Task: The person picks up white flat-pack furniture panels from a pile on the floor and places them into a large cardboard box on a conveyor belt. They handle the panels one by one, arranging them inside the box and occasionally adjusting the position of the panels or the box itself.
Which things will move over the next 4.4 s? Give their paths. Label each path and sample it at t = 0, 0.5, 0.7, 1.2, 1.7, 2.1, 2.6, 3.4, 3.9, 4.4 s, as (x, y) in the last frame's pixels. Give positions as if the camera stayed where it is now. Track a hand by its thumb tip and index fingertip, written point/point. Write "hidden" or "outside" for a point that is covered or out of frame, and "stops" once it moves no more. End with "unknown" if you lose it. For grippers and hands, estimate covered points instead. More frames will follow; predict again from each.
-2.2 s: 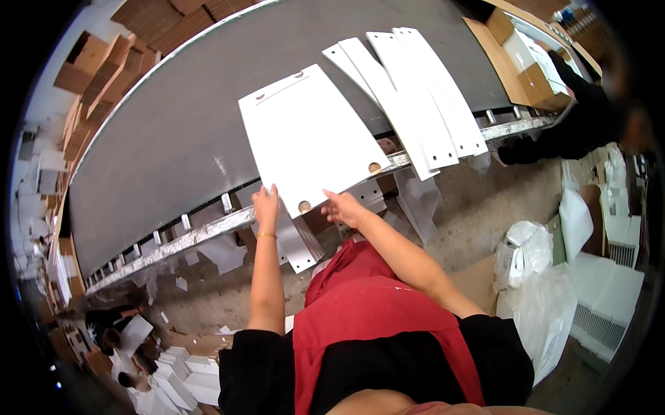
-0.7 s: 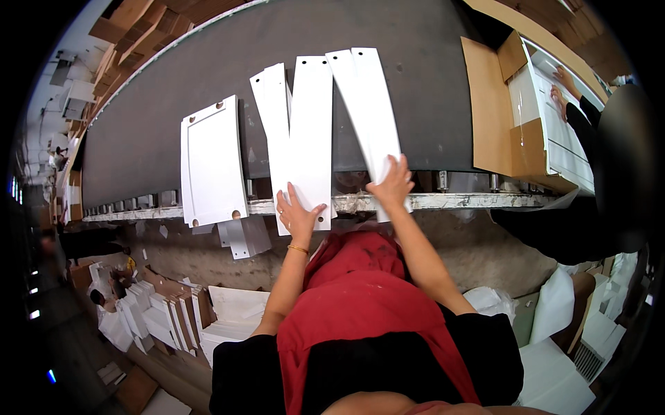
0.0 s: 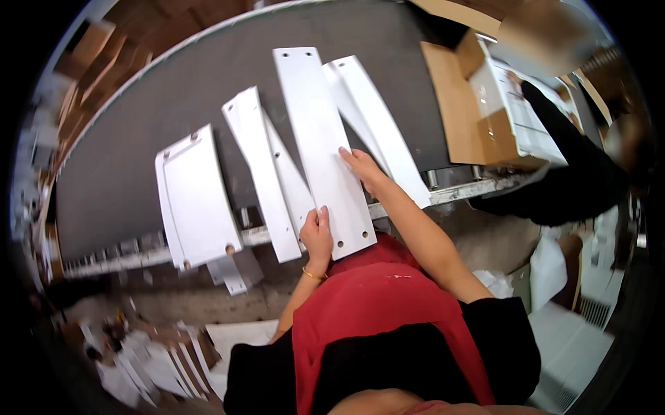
wide white plank with four holes: (323, 147) (445, 92) (484, 84) (551, 95) (516, 85) (486, 83) (493, 79) (493, 78) (498, 78) (489, 77)
translucent white foam sheet: hidden (529, 171) (529, 171) (529, 171) (529, 171) (529, 171) (529, 171) (525, 167) (516, 173) (516, 175)
left hand: (322, 209)/(321, 222) (326, 157)/(341, 160) (416, 182)/(413, 181) (454, 168)/(452, 168) (447, 122)/(438, 136) (424, 129)/(418, 150) (432, 127)/(426, 142) (432, 126)/(426, 139) (434, 126)/(430, 140) (426, 130)/(421, 141)
right hand: (338, 151)/(339, 155) (458, 76)/(444, 71) (518, 77)/(506, 68) (530, 103)/(525, 91) (496, 124)/(492, 108) (495, 166)/(487, 162) (488, 173)/(487, 170) (501, 176)/(493, 172) (518, 189)/(513, 185) (526, 193)/(521, 189)

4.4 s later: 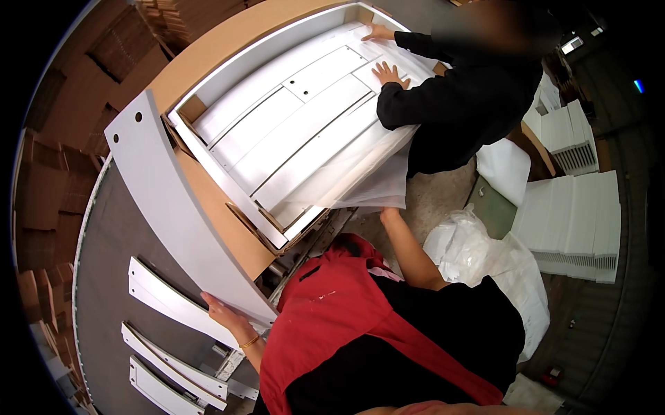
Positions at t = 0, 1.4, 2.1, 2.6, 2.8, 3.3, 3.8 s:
wide white plank with four holes: (175, 216) (203, 193) (197, 212) (205, 208) (218, 206) stops
large open cardboard box: (294, 119) (294, 119) (294, 119) (294, 119) (294, 119) (324, 98) (324, 102)
translucent white foam sheet: (364, 176) (386, 151) (427, 129) (435, 111) (430, 113) (470, 92) (437, 116)
left hand: (202, 294)/(216, 288) (214, 268)/(225, 265) (209, 269)/(221, 271) (219, 252)/(226, 262) (214, 246)/(205, 250) (296, 200)/(290, 190) (218, 205)/(213, 194)
right hand: (395, 178)/(389, 174) (390, 167)/(385, 161) (431, 141)/(457, 134) (431, 131)/(460, 123) (433, 131)/(458, 123) (404, 120)/(437, 108) (400, 128)/(411, 124)

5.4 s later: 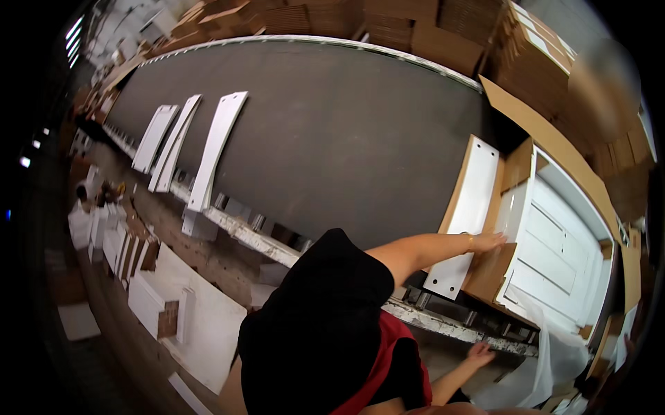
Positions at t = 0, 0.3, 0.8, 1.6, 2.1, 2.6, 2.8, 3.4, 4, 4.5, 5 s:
pair of long white planks: (215, 147) (215, 147) (206, 149) (291, 149) (332, 162) (338, 162) (329, 162) stops
large open cardboard box: (551, 244) (534, 248) stops
translucent white foam sheet: (545, 353) (545, 353) (545, 353) (545, 353) (545, 353) (545, 353) (545, 353) (545, 353) (545, 353) (545, 353) (558, 338)
left hand: (497, 240)/(495, 229) (330, 234)/(331, 222) (205, 201)/(184, 187) (260, 204)/(254, 175) (299, 220)/(292, 185) (303, 222)/(294, 191) (331, 213)/(325, 186) (362, 247)/(368, 226) (372, 253)/(379, 233) (371, 262)/(376, 246) (384, 264)/(390, 248)
right hand: (494, 347)/(491, 342) (452, 329)/(452, 326) (398, 306)/(401, 303) (333, 281)/(337, 276) (392, 306)/(394, 300) (445, 325)/(447, 320) (464, 333)/(469, 327) (452, 348)/(456, 342) (493, 321)/(490, 314) (487, 318)/(486, 312) (517, 345)/(531, 335)

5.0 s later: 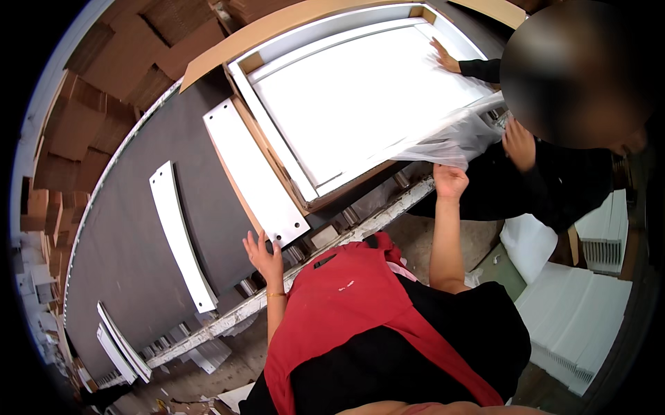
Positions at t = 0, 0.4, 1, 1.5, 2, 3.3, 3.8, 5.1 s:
large open cardboard box: (359, 99) (359, 99) (359, 99) (359, 99) (347, 107) (357, 101) (367, 97) (356, 117)
translucent white foam sheet: (452, 140) (463, 144) (426, 83) (376, 105) (452, 140) (428, 172) stops
left hand: (274, 244)/(263, 232) (284, 227)/(276, 213) (273, 239)/(262, 228) (325, 181)/(321, 163) (382, 194)/(376, 169) (356, 204)/(357, 180) (355, 206)/(350, 181) (369, 190)/(341, 171)
right hand: (453, 170)/(457, 147) (488, 144)/(483, 128) (334, 40)/(349, 29) (322, 114)/(317, 101) (465, 186)/(474, 177) (259, 135)/(252, 114) (405, 52)/(413, 42) (396, 101)/(392, 82)

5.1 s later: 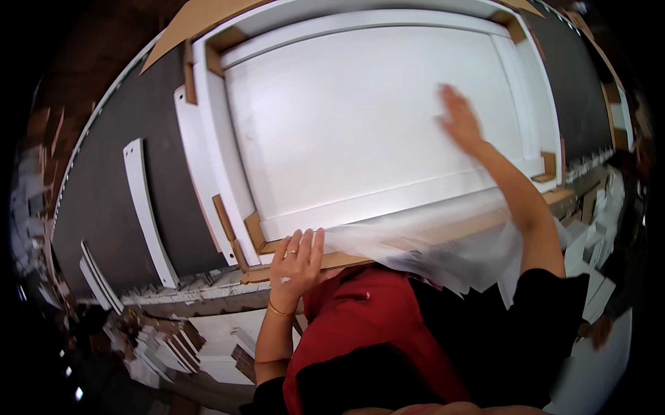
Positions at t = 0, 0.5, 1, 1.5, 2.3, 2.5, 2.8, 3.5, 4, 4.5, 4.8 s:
wide white plank with four holes: (197, 176) (197, 176) (197, 176) (197, 176) (197, 176) (197, 176) (197, 176) (202, 179) (214, 209) (192, 223) (161, 258)
pair of long white planks: (146, 215) (146, 215) (146, 215) (146, 215) (146, 215) (146, 215) (146, 215) (141, 210) (144, 204) (151, 204) (151, 237)
large open cardboard box: (374, 130) (357, 116) (321, 120) (370, 125) (337, 116) stops
left hand: (343, 264)/(318, 230) (334, 256)/(318, 233) (328, 255)/(330, 236) (309, 249)/(301, 241) (299, 346)/(296, 341) (294, 358)/(293, 354) (276, 364)/(276, 362) (169, 259)/(146, 254) (165, 251)/(142, 243) (173, 246)/(153, 239) (164, 267)/(172, 258)
right hand: (438, 123)/(443, 97) (261, 115)/(248, 87) (342, 130)/(323, 119) (330, 227)/(344, 213) (357, 181)/(356, 146) (354, 188)/(353, 149) (358, 188)/(358, 155) (208, 241)/(218, 209) (224, 259)/(234, 232) (192, 268)/(208, 239) (192, 333)/(184, 286)

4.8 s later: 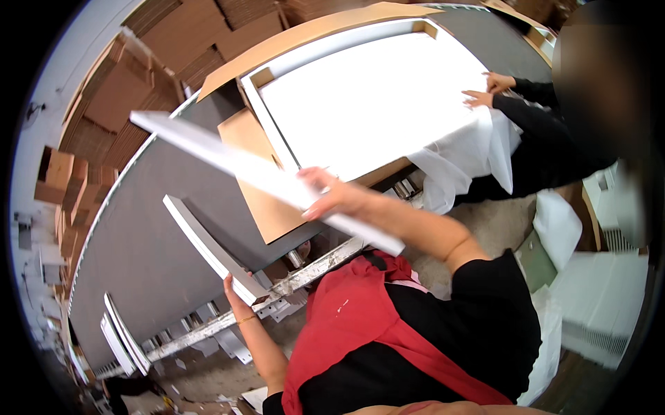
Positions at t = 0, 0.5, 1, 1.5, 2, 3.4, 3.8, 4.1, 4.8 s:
wide white plank with four holes: (265, 176) (353, 75) (320, 78) (314, 77) (314, 77) (314, 77) (314, 77) hidden hidden
pair of long white planks: (211, 249) (213, 243) (200, 219) (255, 96) (315, 51) (331, 104) (299, 181) hidden hidden
large open cardboard box: (364, 109) (364, 109) (364, 109) (364, 109) (364, 109) (356, 112) (341, 111) stops
left hand: (229, 273)/(236, 268) (241, 272)/(238, 270) (248, 256)/(246, 261) (301, 130)/(285, 127) (301, 133)/(275, 118) (291, 177)/(280, 169) (331, 289)/(325, 282) (337, 378)/(331, 375) outside
right hand: (308, 215)/(297, 176) (396, 88)/(380, 63) (363, 69)/(342, 59) (311, 63)/(298, 62) (367, 65)/(346, 38) (344, 107)/(331, 89) (319, 176)/(298, 178) (295, 343)/(287, 342) outside

